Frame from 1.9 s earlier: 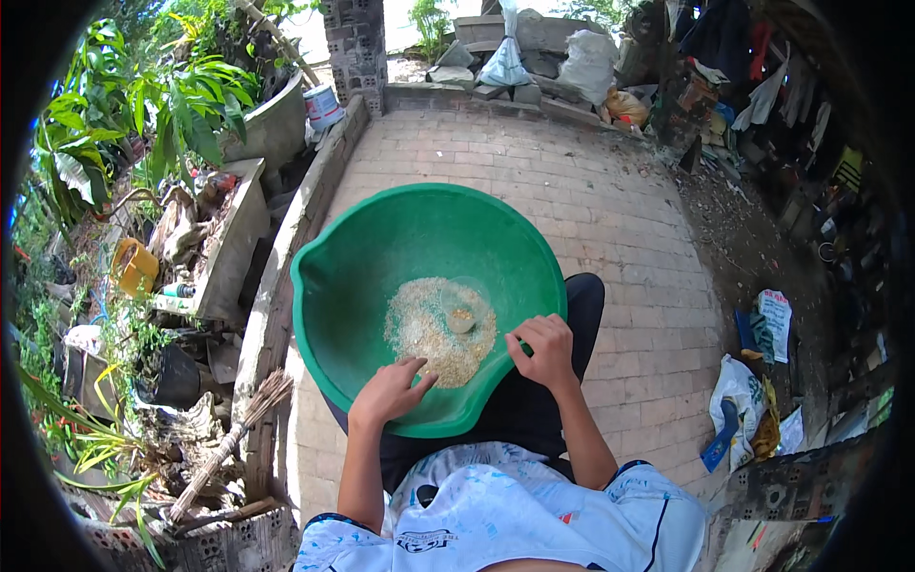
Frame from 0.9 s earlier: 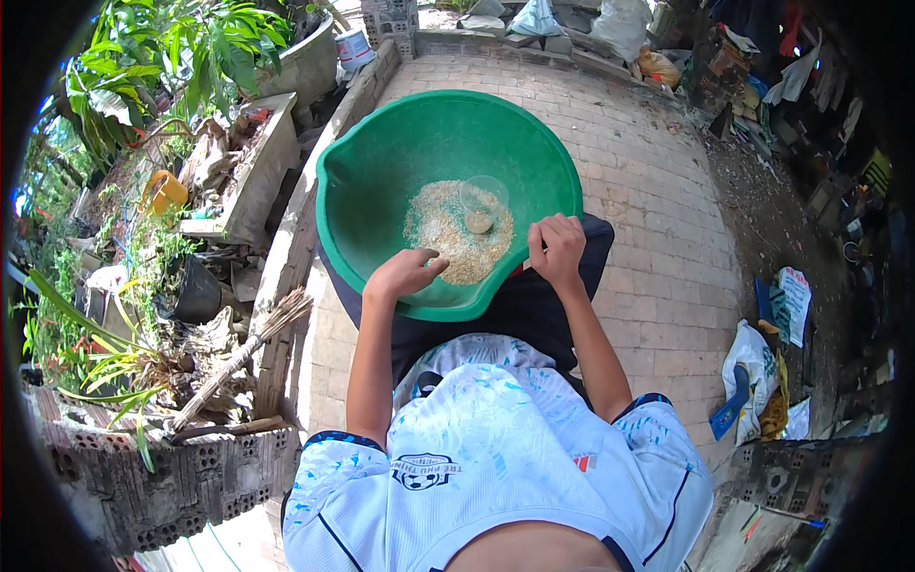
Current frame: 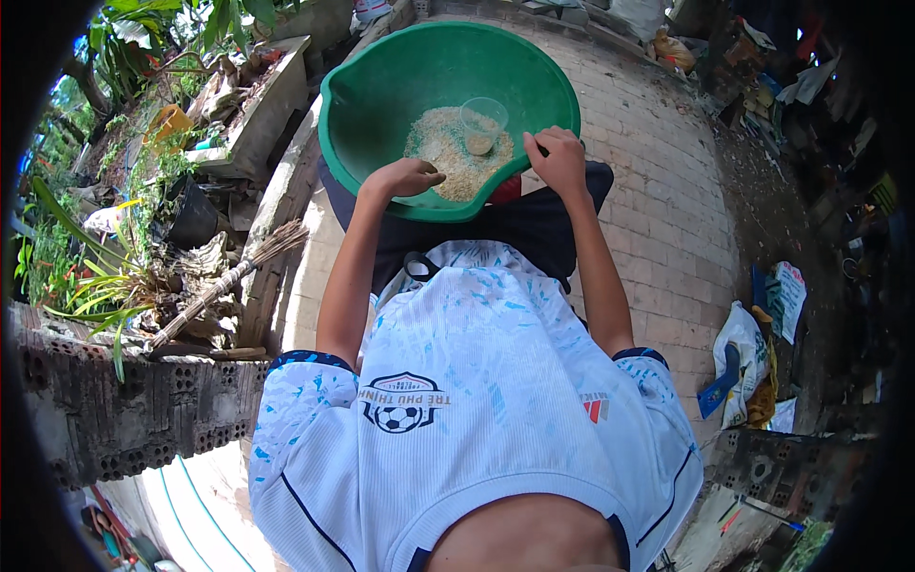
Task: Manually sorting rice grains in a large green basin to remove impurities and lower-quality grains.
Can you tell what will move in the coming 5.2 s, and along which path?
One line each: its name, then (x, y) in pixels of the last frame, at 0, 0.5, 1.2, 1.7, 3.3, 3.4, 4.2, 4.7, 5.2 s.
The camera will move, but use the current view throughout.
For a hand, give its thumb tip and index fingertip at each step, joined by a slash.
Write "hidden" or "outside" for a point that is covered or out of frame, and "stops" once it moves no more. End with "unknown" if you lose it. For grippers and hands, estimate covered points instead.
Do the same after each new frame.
large green plastic basin: (450, 120) (447, 122) (453, 123) (454, 124) (471, 140) stops
handful of rice grains: hidden hidden hidden hidden (435, 216) (438, 214) (452, 223) (452, 226) (440, 219)
left hand: (445, 177)/(435, 178) (447, 207)/(440, 201) (452, 212)/(466, 184) (477, 208)/(471, 192) (426, 198)/(447, 194) (429, 196)/(451, 193) (447, 204)/(469, 206) (450, 208)/(471, 209) (440, 201)/(462, 203)
right hand: (528, 138)/(535, 146) (530, 157)/(540, 171) (532, 174)/(542, 185) (522, 185)/(531, 196) (490, 206)/(494, 202) (484, 205)/(488, 201) (485, 211)/(489, 217) (488, 204)/(494, 211) (483, 214)/(487, 218)

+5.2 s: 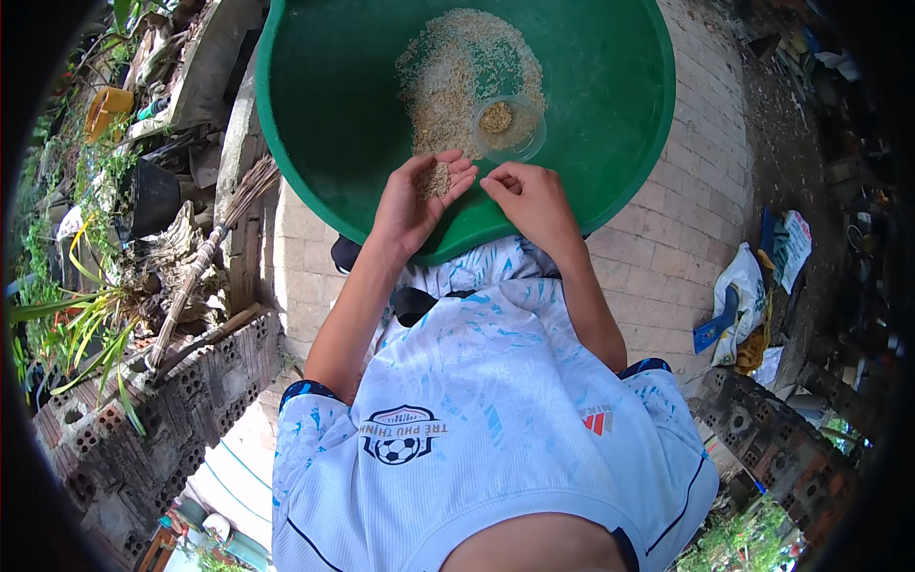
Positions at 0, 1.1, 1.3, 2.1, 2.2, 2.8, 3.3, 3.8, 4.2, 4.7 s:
right hand: (490, 179)/(495, 180) (454, 206)/(460, 197) (449, 210)/(457, 198) (466, 183)/(461, 185) (465, 185)/(457, 184) (512, 152)/(501, 163) (463, 191)/(463, 177) (458, 188)/(456, 176) (480, 167)/(464, 166) (488, 171)/(488, 162)

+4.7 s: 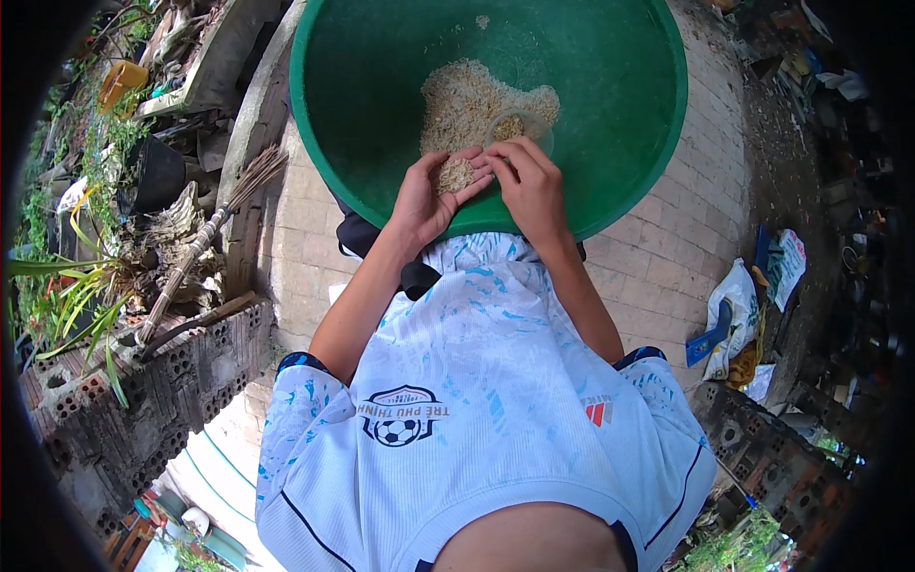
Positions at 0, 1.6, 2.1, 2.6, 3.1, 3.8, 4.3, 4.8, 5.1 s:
handful of rice grains: (455, 174) (433, 172) (426, 174) (433, 177) (423, 174) (425, 173) (425, 173) (415, 169) (431, 177)
left hand: (443, 153)/(477, 150) (424, 149)/(443, 145) (424, 153)/(453, 144) (423, 159)/(451, 150) (420, 153)/(441, 149) unknown
right hand: (497, 159)/(496, 151) (488, 157)/(499, 148) (142, 417)/(152, 421) (421, 191)/(441, 181) (191, 232)/(150, 245) (169, 399)/(152, 387) (203, 379)/(192, 380) (257, 379)/(248, 385) (317, 231)/(301, 294)

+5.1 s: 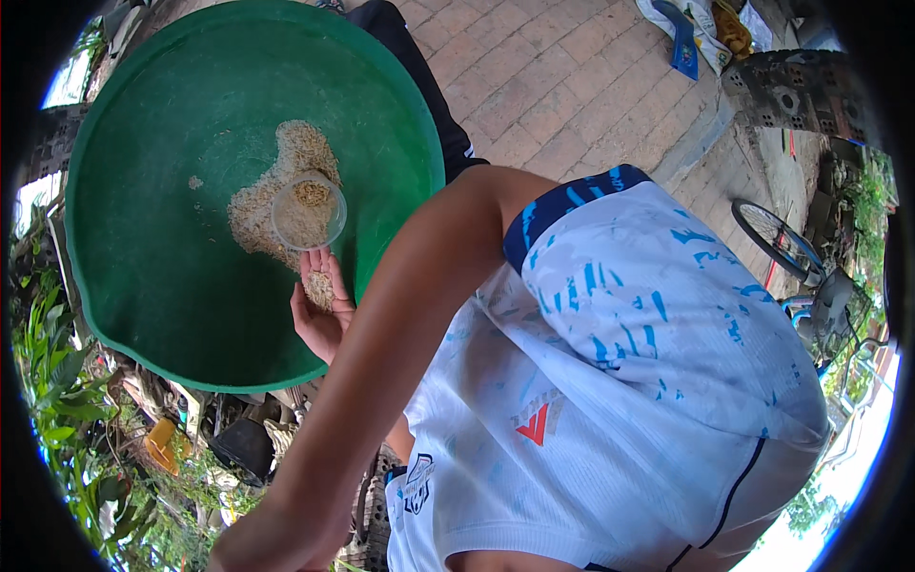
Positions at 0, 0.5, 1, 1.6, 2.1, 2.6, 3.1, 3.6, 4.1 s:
handful of rice grains: (320, 289) (323, 285) (333, 274) (335, 254) (339, 258) stops
left hand: (297, 300)/(305, 268) (300, 282)/(312, 246) (309, 273)/(323, 240) (309, 260)/(321, 228) (314, 260)/(328, 228) stops
right hand: (268, 563)/(305, 550) (559, 181)/(571, 184) unknown

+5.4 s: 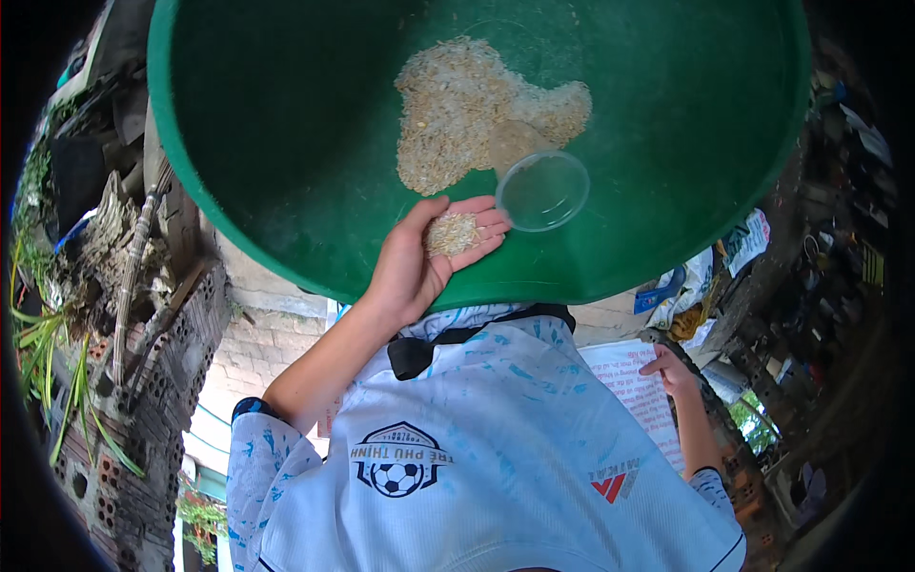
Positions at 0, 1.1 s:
handful of rice grains: (450, 235) (433, 216)
white sheet with red print: (626, 398) (632, 222)
left hand: (446, 199)/(488, 205) (435, 190)/(471, 176)
right hand: (645, 374)/(632, 354) (620, 257)/(620, 256)

